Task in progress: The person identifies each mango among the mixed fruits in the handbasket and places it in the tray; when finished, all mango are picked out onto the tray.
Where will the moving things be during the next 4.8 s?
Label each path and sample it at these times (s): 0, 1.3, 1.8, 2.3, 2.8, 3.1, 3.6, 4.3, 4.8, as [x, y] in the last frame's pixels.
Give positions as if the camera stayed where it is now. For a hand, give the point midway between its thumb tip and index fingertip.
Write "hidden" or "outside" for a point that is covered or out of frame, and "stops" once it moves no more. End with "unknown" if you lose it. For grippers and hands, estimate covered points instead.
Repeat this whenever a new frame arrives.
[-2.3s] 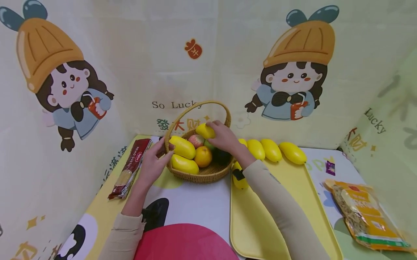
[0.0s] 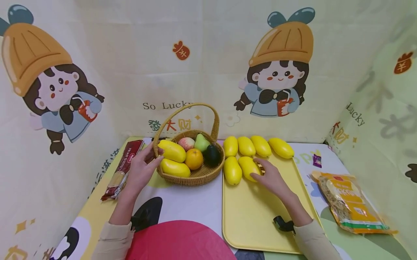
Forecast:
yellow mango: [172, 151] [172, 151] [172, 151] [171, 150] [172, 151] [174, 147] [179, 146] [198, 148] [223, 143]
right hand: [253, 168] [215, 155] [190, 153] [174, 151] [173, 151] [176, 148] [181, 147] [201, 150] [226, 146]

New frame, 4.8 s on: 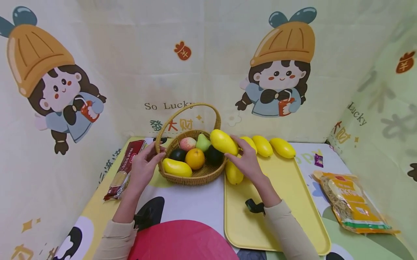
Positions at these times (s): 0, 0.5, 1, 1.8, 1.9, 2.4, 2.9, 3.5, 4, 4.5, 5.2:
yellow mango: [224, 143] [253, 144] [266, 154] [267, 166] stops
right hand: [227, 146] [257, 146] [272, 157] [273, 166] [274, 166] [274, 164] [263, 158] [235, 156] [206, 157] [184, 162] [173, 168]

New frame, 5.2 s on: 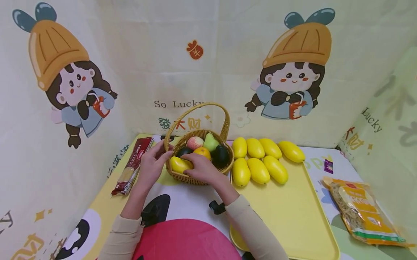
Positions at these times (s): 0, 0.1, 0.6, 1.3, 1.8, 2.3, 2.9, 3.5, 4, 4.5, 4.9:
yellow mango: [182, 166] [182, 166] [183, 166] [182, 165] [183, 167] [182, 165] [186, 160] [198, 156] [217, 153] [242, 152] [264, 156]
right hand: [180, 166] [179, 167] [179, 167] [179, 167] [181, 167] [181, 166] [183, 161] [196, 156] [216, 151] [242, 151] [264, 154]

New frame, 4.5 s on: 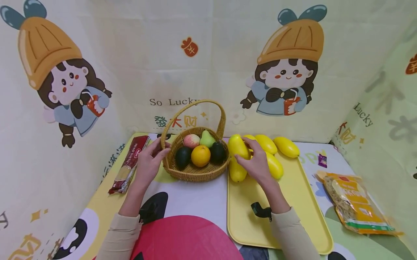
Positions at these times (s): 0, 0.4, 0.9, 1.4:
yellow mango: [238, 149] [259, 153] [289, 156] [289, 163]
right hand: [238, 148] [260, 150] [293, 153] [295, 160]

